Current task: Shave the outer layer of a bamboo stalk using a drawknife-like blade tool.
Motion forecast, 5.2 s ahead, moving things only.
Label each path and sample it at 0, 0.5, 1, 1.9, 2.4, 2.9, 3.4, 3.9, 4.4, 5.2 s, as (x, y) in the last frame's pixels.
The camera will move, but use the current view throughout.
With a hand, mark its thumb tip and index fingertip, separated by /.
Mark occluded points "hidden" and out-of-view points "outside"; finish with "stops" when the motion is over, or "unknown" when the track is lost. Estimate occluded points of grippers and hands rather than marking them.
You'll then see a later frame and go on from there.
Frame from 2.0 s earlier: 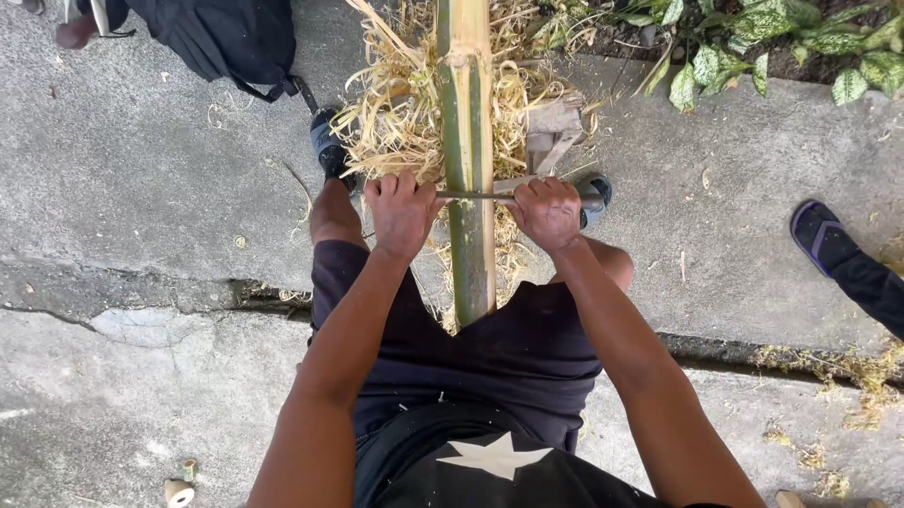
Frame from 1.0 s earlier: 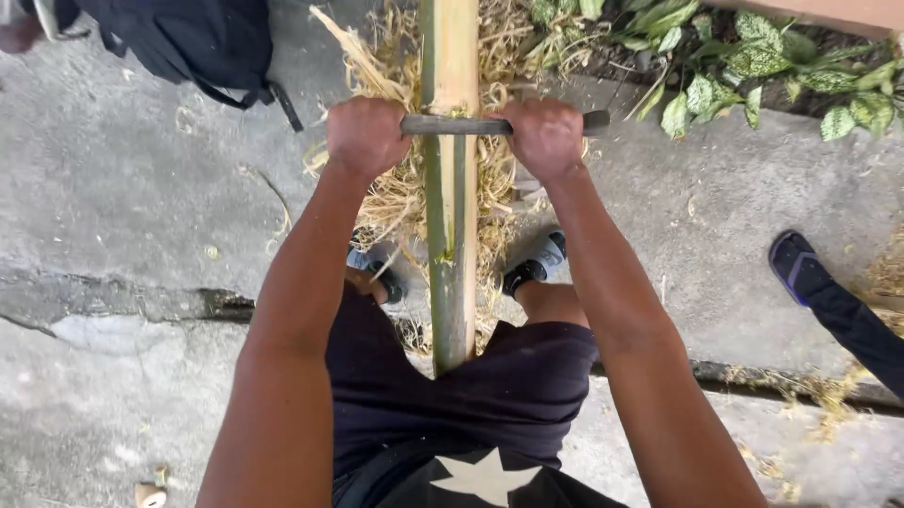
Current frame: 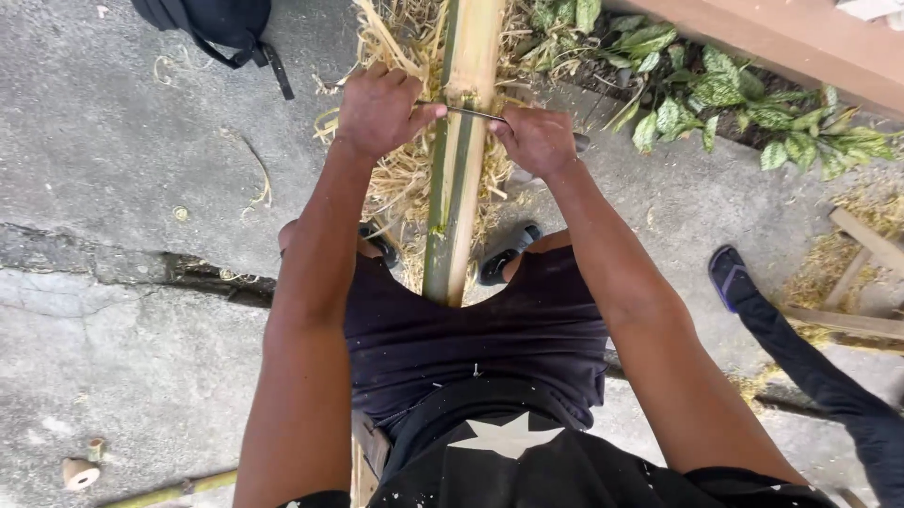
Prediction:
long dark metal blade with handle: (473, 113) (479, 179) (481, 73) (471, 77) (466, 171) (466, 65) (472, 122) (476, 147) (481, 67) (470, 76)
left hand: (440, 113)/(407, 98) (460, 184)/(429, 178) (465, 80)/(433, 58) (459, 76)/(420, 59) (450, 169)/(418, 159) (450, 71)/(413, 56) (455, 121)/(423, 123) (456, 145)/(422, 141) (464, 61)/(425, 52) (427, 86)/(409, 79)
right hand: (486, 122)/(512, 131) (500, 192)/(528, 191) (502, 91)/(527, 96) (494, 96)/(525, 110) (487, 181)/(511, 184) (486, 81)/(518, 94) (493, 124)/(526, 130) (494, 157)/(521, 169) (499, 82)/(525, 97) (503, 80)/(524, 85)

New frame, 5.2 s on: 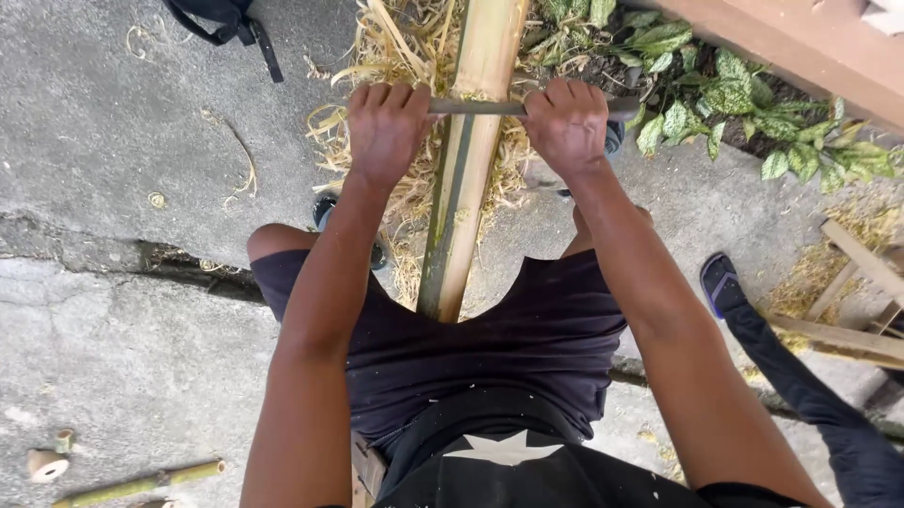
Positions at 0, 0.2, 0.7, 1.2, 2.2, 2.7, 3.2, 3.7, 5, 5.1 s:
long dark metal blade with handle: (484, 107) (483, 180) (484, 114) (480, 120) (484, 125) (488, 143) (482, 130) (479, 106) (497, 168) (492, 102)
left hand: (438, 114)/(419, 105) (431, 172)/(419, 167) (427, 114)/(405, 123) (418, 104)/(403, 126) (423, 100)/(404, 132) (429, 131)/(411, 156) (419, 124)/(400, 145) (407, 119)/(395, 134) (440, 163)/(418, 188) (429, 107)/(414, 127)
right hand: (518, 113)/(540, 121) (533, 168)/(542, 164) (539, 105)/(542, 100) (529, 112)/(542, 109) (540, 112)/(550, 112) (546, 124)/(551, 120) (532, 108)/(548, 109) (534, 101)/(542, 105) (543, 166)/(561, 158) (547, 105)/(561, 99)

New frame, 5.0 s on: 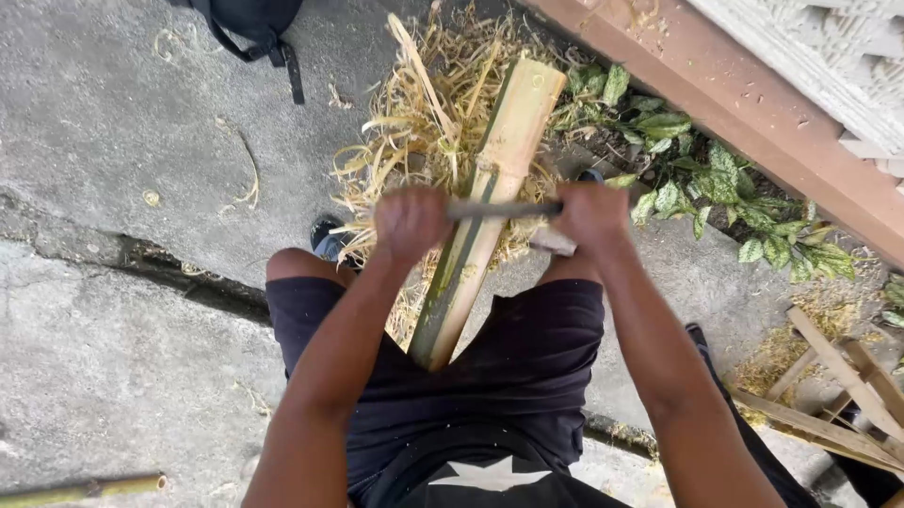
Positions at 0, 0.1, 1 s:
long dark metal blade with handle: (506, 209) (511, 148) (499, 158)
left hand: (454, 196)/(429, 216) (453, 143)/(435, 159) (441, 152)/(426, 157)
right hand: (547, 213)/(565, 208) (559, 159)/(572, 156) (546, 182)/(555, 181)

